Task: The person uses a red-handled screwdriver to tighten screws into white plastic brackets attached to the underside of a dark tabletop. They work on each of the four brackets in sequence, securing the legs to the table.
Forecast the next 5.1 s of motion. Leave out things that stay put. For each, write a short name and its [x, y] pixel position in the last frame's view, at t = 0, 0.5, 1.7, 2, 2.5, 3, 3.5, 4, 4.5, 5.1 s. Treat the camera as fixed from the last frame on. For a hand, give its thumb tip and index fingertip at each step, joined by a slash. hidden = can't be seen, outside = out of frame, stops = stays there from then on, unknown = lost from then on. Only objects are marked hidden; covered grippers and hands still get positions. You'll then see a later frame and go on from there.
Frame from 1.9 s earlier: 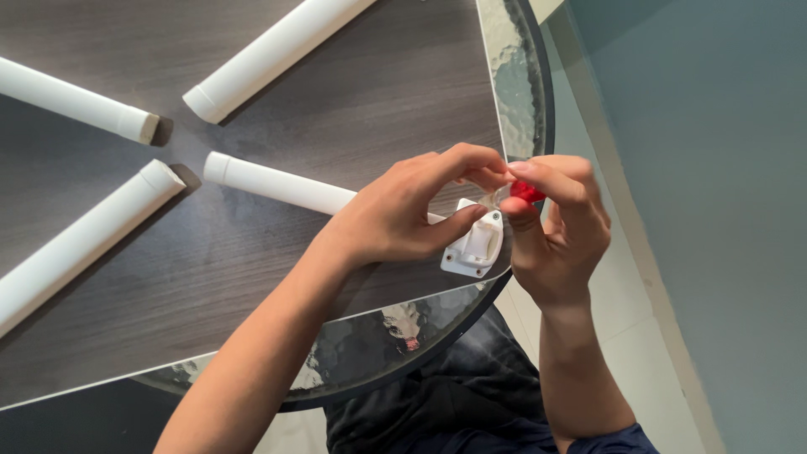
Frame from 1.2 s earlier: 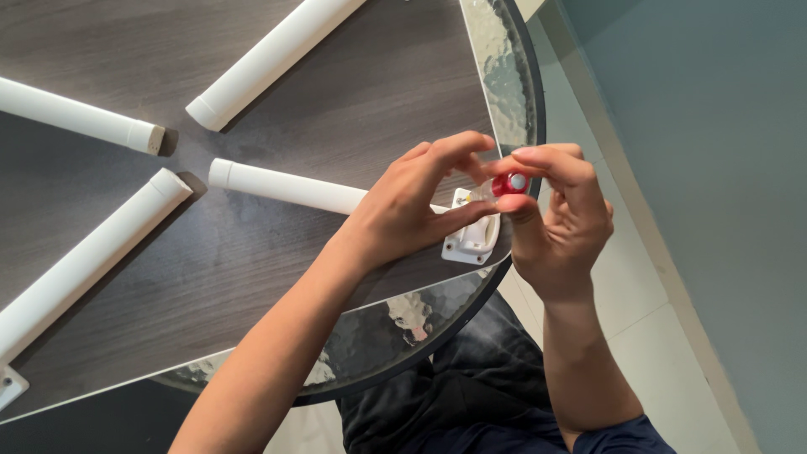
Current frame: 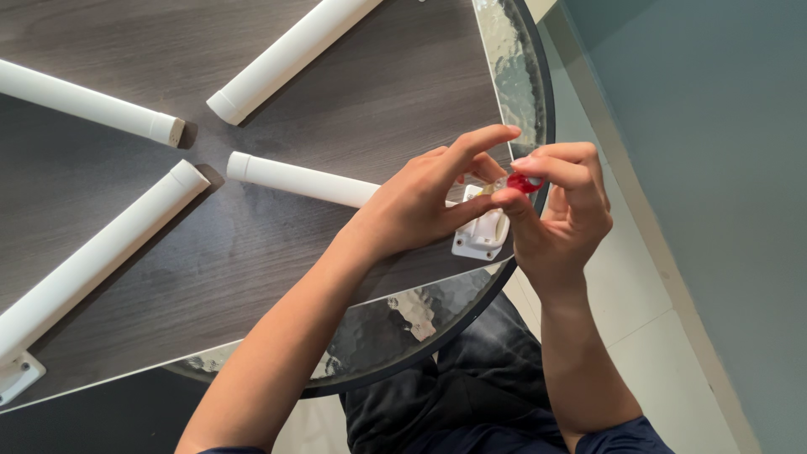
red-handled screwdriver: [509, 185] [515, 183] [526, 188] [531, 203] [517, 215] [512, 227] [524, 210] [544, 198] [554, 190] [550, 194]
left hand: [499, 206]/[514, 126] [497, 203]/[512, 120] [507, 215]/[527, 142] [506, 221]/[521, 153] [500, 226]/[514, 170] [492, 234]/[502, 172] [503, 225]/[509, 156] [510, 225]/[537, 153] [519, 216]/[535, 153] [521, 212]/[538, 166]
right hand: [495, 196]/[522, 159] [524, 198]/[533, 154] [535, 190]/[541, 160] [514, 202]/[538, 177] [529, 207]/[534, 181] [496, 220]/[506, 189] [533, 216]/[523, 185] [538, 201]/[549, 176] [554, 210]/[572, 165] [568, 201]/[588, 179]

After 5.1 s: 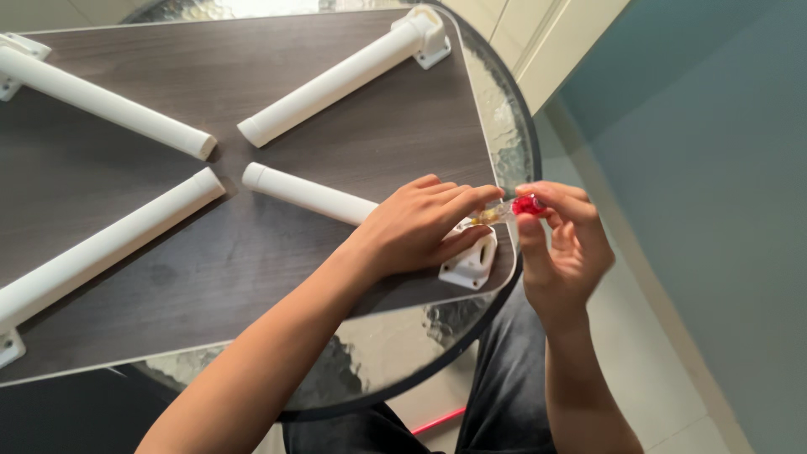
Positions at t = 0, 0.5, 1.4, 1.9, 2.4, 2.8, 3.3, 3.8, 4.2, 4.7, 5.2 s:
red-handled screwdriver: [508, 209] [507, 208] [491, 187] [496, 191] [494, 192] [500, 186] [505, 181] [489, 201] [477, 198] [457, 190] [438, 207]
left hand: [488, 233]/[500, 189] [479, 239]/[486, 212] [484, 212]/[487, 177] [491, 225]/[491, 187] [490, 229]/[481, 200] [501, 264]/[490, 247] [485, 299]/[480, 285] [527, 359]/[526, 341] [463, 407]/[452, 396] [423, 224]/[418, 196] [436, 203]/[431, 160]
right hand: [524, 215]/[541, 194] [494, 217]/[524, 182] [502, 192]/[514, 156] [506, 195]/[521, 170] [497, 207]/[525, 173] [508, 205]/[532, 169] [501, 197]/[534, 162] [482, 189]/[504, 171] [464, 187]/[470, 161] [456, 181]/[453, 159] [417, 209]/[420, 186]

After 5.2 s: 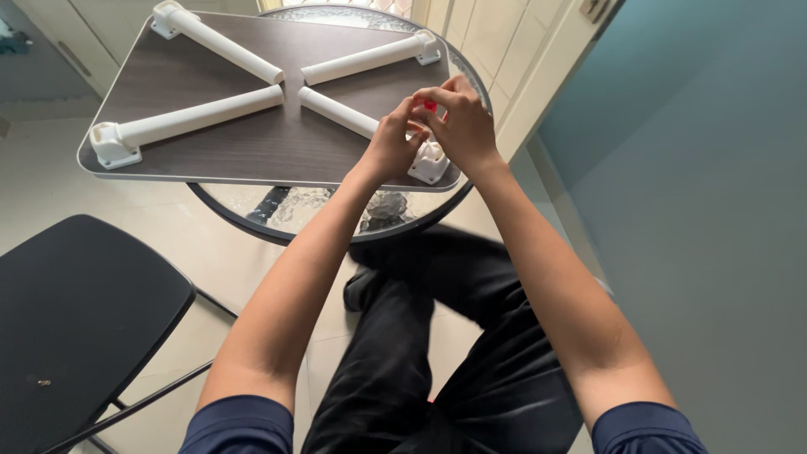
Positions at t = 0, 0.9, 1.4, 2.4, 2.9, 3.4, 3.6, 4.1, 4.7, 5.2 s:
red-handled screwdriver: [427, 113] [444, 93] [447, 95] [448, 93] [449, 94] [450, 98] [448, 101] [448, 94] [449, 98] [471, 105]
left hand: [428, 133]/[428, 100] [447, 134]/[445, 117] [450, 135]/[450, 109] [446, 136]/[452, 109] [447, 135]/[449, 108] [448, 137]/[449, 101] [448, 140]/[449, 99] [447, 135]/[442, 81] [448, 133]/[440, 79] [444, 117]/[448, 109]
right hand: [414, 112]/[418, 97] [441, 102]/[447, 71] [442, 100]/[450, 86] [449, 100]/[453, 90] [448, 100]/[452, 84] [450, 101]/[454, 91] [441, 109]/[449, 89] [439, 103]/[447, 77] [445, 107]/[457, 82] [475, 99]/[483, 84]

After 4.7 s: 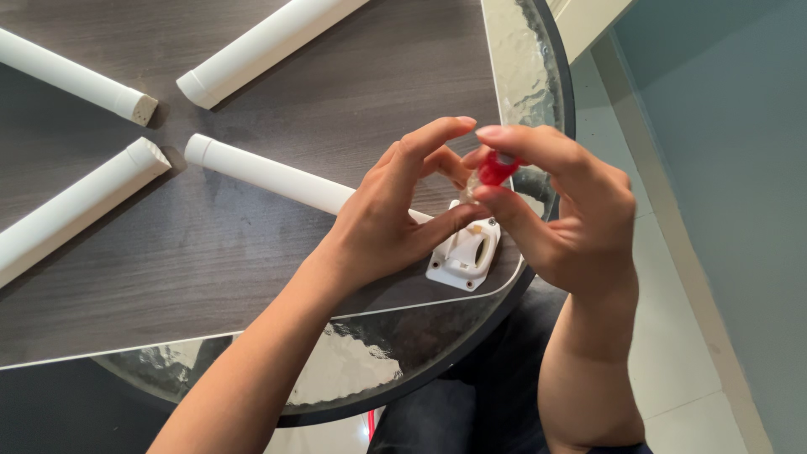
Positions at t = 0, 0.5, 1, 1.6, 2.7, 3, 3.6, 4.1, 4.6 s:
red-handled screwdriver: [485, 177] [531, 179] [536, 170] [523, 167] [514, 197] [508, 181] [483, 191] [490, 194] [478, 198]
left hand: [482, 215]/[464, 125] [474, 184]/[481, 167] [444, 219]/[467, 216] [449, 212]/[452, 221] [449, 214]/[454, 216] [449, 206]/[459, 200] [448, 212]/[465, 195] [446, 210]/[466, 194] [452, 209]/[457, 199]
right hand: [476, 198]/[501, 139] [541, 171]/[557, 126] [544, 149]/[559, 110] [531, 146]/[543, 112] [520, 198]/[522, 166] [526, 182]/[535, 145] [499, 199]/[503, 165] [511, 203]/[512, 165] [485, 206]/[482, 171]

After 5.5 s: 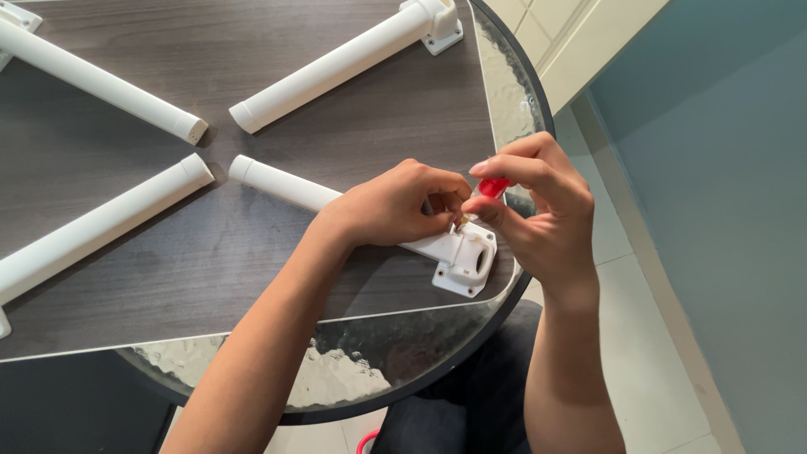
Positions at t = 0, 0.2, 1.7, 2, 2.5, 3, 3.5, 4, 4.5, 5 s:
red-handled screwdriver: [483, 195] [480, 191] [475, 192] [474, 185] [470, 184] [474, 193] [478, 188] [475, 199] [478, 192] [476, 181]
left hand: [451, 223]/[463, 215] [451, 221]/[458, 214] [451, 219]/[457, 208] [445, 219]/[444, 216] [448, 221]/[455, 214] [446, 221]/[458, 214] [447, 222]/[457, 215] [448, 218]/[460, 209] [448, 219]/[456, 214] [457, 227]/[461, 216]
right hand: [469, 206]/[476, 165] [485, 195]/[485, 148] [471, 201]/[474, 164] [460, 184]/[466, 137] [459, 188]/[466, 136] [459, 204]/[469, 166] [465, 192]/[476, 155] [462, 215]/[470, 177] [455, 214]/[476, 162] [477, 179]/[480, 147]

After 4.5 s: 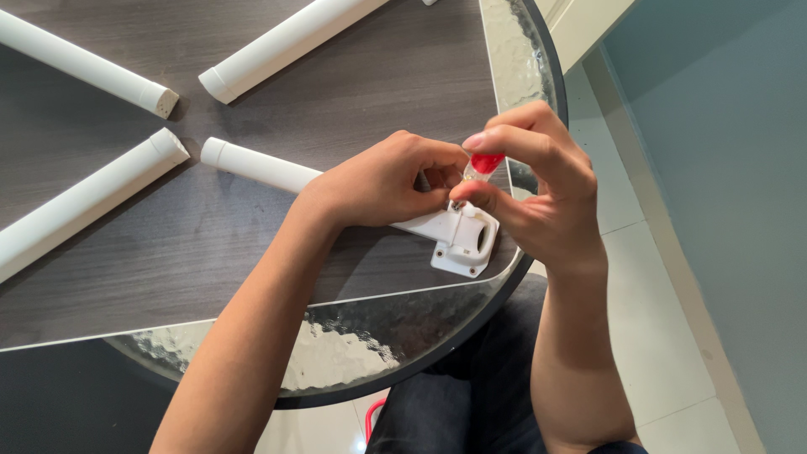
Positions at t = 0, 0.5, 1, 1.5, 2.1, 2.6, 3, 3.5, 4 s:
red-handled screwdriver: [477, 172] [475, 160] [478, 162] [472, 187] [474, 187] [479, 187] [471, 188] [475, 184] [476, 171]
left hand: [446, 200]/[455, 194] [455, 208]/[460, 197] [456, 210]/[450, 199] [452, 212]/[461, 191] [451, 208]/[463, 188] [454, 216]/[463, 196] [453, 211]/[475, 188] [453, 210]/[460, 190] [453, 211]/[458, 197]
right hand: [452, 197]/[475, 138] [476, 157]/[479, 121] [469, 163]/[476, 124] [468, 200]/[472, 172] [481, 185]/[477, 177] [488, 181]/[491, 173] [475, 189]/[467, 204] [456, 216]/[469, 188] [464, 187]/[474, 133]

